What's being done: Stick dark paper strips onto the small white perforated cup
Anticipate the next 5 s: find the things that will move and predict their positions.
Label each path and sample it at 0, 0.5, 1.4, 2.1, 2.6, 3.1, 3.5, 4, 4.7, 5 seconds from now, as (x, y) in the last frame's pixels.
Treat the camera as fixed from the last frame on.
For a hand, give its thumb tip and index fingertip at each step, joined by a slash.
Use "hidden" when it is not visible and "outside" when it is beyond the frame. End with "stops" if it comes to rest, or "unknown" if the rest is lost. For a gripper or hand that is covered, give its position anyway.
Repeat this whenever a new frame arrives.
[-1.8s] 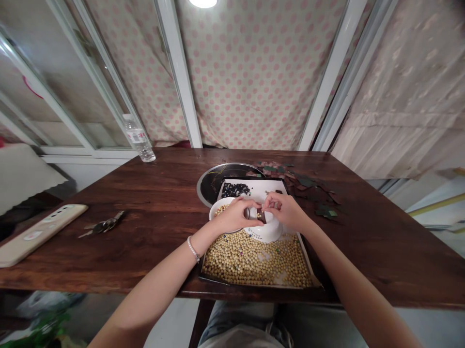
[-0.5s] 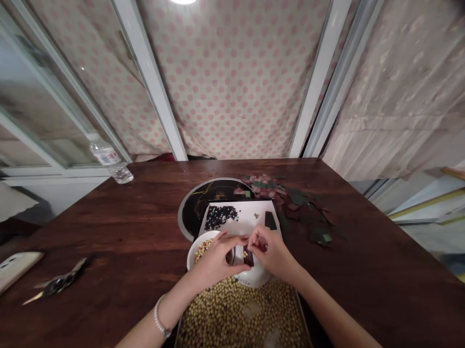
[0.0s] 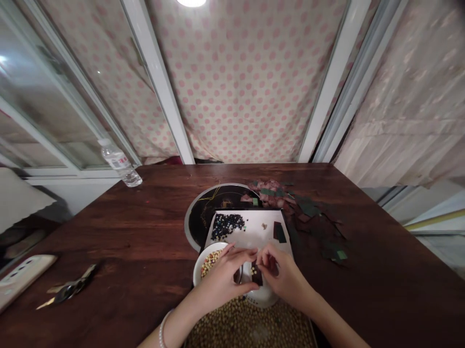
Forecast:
left hand: (256, 292)/(261, 261) (259, 290)/(260, 266) (259, 286)/(254, 274) (261, 290)/(263, 268) stops
right hand: (263, 269)/(267, 270) (264, 274)/(266, 275) (250, 273)/(262, 279) (266, 272)/(271, 278) (265, 273)/(264, 279) (269, 268)/(270, 272) (273, 266)/(269, 271) (271, 270)/(267, 268) (271, 274)/(267, 271) (271, 273)/(267, 272)

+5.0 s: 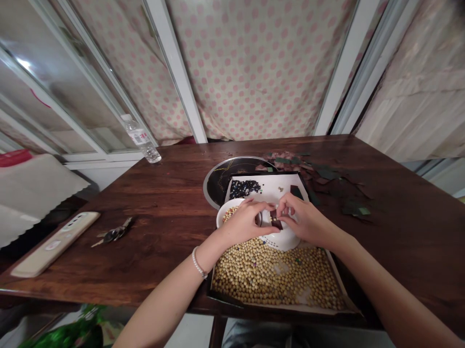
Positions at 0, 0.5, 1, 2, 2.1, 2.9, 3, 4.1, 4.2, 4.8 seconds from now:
right hand: (286, 218)/(282, 215) (284, 214)/(284, 212) (283, 218)/(287, 216) (284, 217)/(291, 214) (284, 215)/(291, 212) (285, 215)/(292, 215) (286, 216)/(292, 216) (278, 209)/(285, 212) (281, 211)/(286, 213) (285, 215)/(284, 218)

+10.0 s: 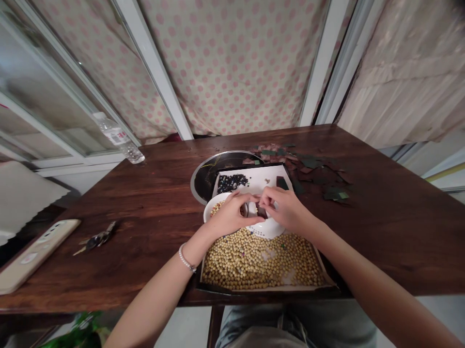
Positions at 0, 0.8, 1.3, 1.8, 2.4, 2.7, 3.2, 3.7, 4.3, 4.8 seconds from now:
right hand: (266, 205)/(268, 208) (267, 204)/(271, 206) (270, 209)/(270, 209) (270, 208)/(269, 207) (272, 210)/(270, 211) (270, 210)/(270, 211) (270, 204)/(269, 204) (270, 209)/(270, 208) (270, 210)/(268, 210) (272, 189)/(281, 188)

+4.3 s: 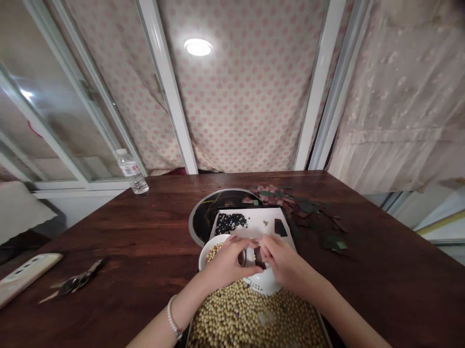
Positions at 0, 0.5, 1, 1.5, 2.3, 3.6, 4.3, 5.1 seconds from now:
right hand: (272, 258)/(270, 259) (275, 237)/(283, 235) (254, 253)/(259, 249) (264, 253)/(258, 251) (271, 251)/(267, 246) (270, 257)/(269, 251) (269, 258)/(270, 254) (269, 260)/(268, 256)

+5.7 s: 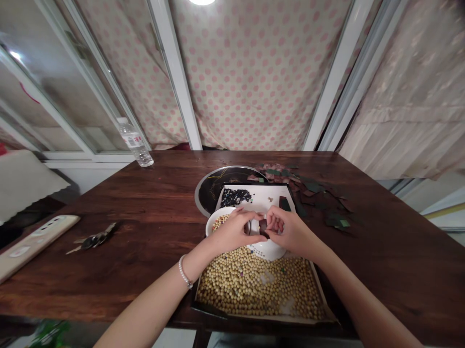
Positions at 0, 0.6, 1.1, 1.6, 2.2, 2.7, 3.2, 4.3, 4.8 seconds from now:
right hand: (271, 233)/(272, 228) (271, 226)/(277, 226) (272, 226)/(273, 226) (272, 229)/(271, 225) (274, 233)/(276, 231) (271, 223)/(275, 222) (270, 224)/(264, 221) (268, 224)/(266, 217) (274, 226)/(270, 223)

